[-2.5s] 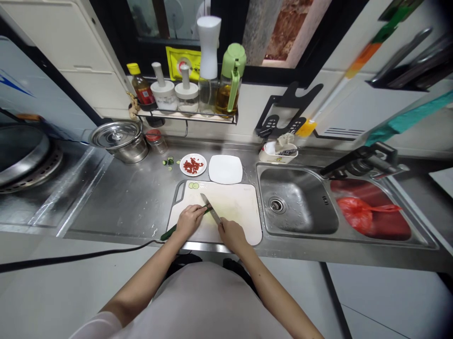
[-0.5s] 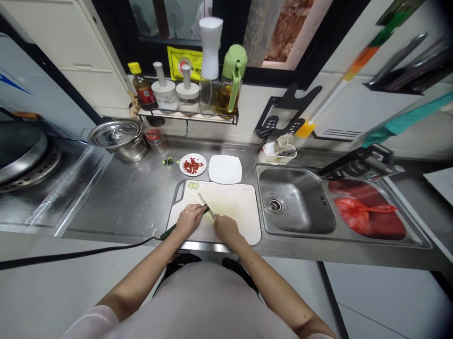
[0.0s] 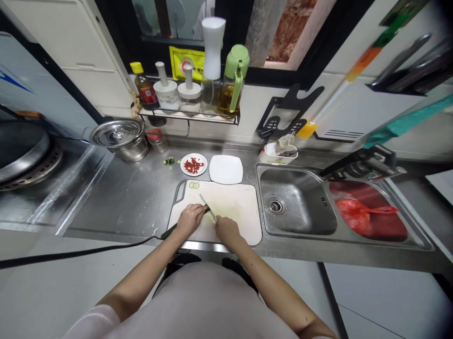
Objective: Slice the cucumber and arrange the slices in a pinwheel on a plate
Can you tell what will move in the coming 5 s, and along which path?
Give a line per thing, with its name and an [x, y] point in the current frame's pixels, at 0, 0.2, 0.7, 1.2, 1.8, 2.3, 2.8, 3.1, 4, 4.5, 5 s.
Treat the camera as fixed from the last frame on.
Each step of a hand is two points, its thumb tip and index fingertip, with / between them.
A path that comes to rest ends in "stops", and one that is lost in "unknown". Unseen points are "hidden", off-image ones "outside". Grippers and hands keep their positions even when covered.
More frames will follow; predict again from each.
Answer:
kitchen knife with black handle: [214, 218] [214, 218] [217, 221] [212, 214] [213, 214] [215, 216] [223, 221] [230, 215] [235, 219] [239, 216] [241, 214]
thin round cucumber slice: hidden hidden hidden hidden hidden hidden hidden hidden [222, 207] [220, 197] [199, 187]
left hand: [204, 211]/[208, 208] [204, 211]/[208, 208] [204, 211]/[208, 208] [204, 211]/[208, 208] [204, 211]/[208, 208] [204, 211]/[208, 208] [204, 211]/[208, 207] [202, 206]/[205, 202] [219, 205]/[223, 204] [215, 199]/[218, 196] [196, 188]/[197, 185]
right hand: [219, 223]/[218, 223] [218, 221]/[216, 222] [221, 225]/[219, 225] [216, 218]/[215, 218] [218, 219]/[216, 219] [219, 220]/[217, 220] [228, 224]/[226, 225] [236, 219]/[232, 216] [238, 224]/[237, 212] [242, 224]/[241, 213] [246, 222]/[245, 213]

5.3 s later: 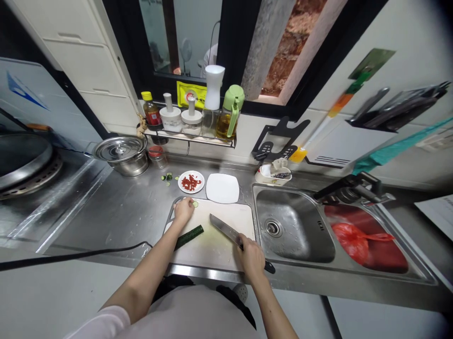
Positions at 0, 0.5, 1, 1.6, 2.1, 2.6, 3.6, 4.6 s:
kitchen knife with black handle: [236, 236] [234, 236] [233, 237] [218, 240] [212, 240] [211, 239] [208, 236] [210, 242]
long dark green cucumber: [184, 239] [184, 239] [184, 239] [177, 245] stops
left hand: [190, 205]/[193, 202] [191, 205]/[193, 202] [189, 210]/[191, 208] [198, 231]/[201, 228] stops
right hand: [240, 245]/[240, 235] [238, 244]/[237, 235] [235, 241]/[233, 239] [220, 242]/[219, 242] [216, 245]/[215, 246] [214, 246]/[214, 246] [211, 240]/[210, 241] [214, 248]/[212, 248]

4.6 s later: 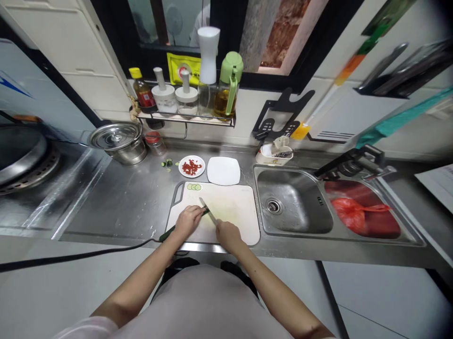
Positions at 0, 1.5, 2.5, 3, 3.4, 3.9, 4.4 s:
kitchen knife with black handle: [214, 221] [213, 219] [211, 216] [211, 214] [211, 215] [219, 224] [227, 216]
left hand: [202, 212]/[206, 210] [203, 213]/[206, 210] [203, 212]/[207, 210] [203, 212]/[207, 210] [203, 212]/[207, 210] [202, 212]/[206, 210] [200, 206]/[201, 202]
right hand: [219, 226]/[218, 226] [217, 223]/[215, 224] [216, 220]/[214, 221] [216, 220]/[214, 220] [216, 220]/[214, 220] [222, 226]/[221, 228] [232, 224]/[231, 215]

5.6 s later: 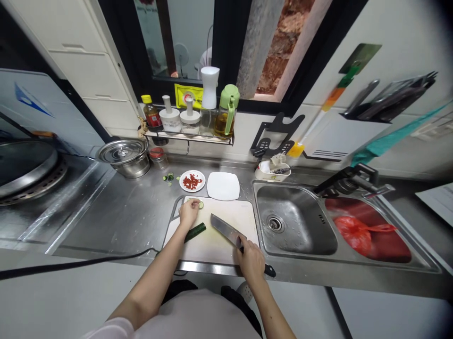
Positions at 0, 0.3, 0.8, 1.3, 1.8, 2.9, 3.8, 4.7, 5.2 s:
kitchen knife with black handle: [236, 237] [236, 237] [235, 236] [233, 234] [229, 234] [228, 232] [212, 234] [209, 227] [211, 235]
left hand: [197, 204]/[199, 202] [196, 201]/[198, 198] [197, 201]/[198, 200] [193, 199]/[194, 196] [193, 219]/[195, 218] [199, 230]/[202, 226] stops
right hand: [240, 248]/[240, 236] [240, 247]/[240, 236] [239, 245]/[239, 235] [238, 243]/[237, 234] [233, 240]/[232, 233] [231, 237]/[230, 237] [216, 240]/[215, 239] [212, 233]/[211, 232] [216, 241]/[214, 241]

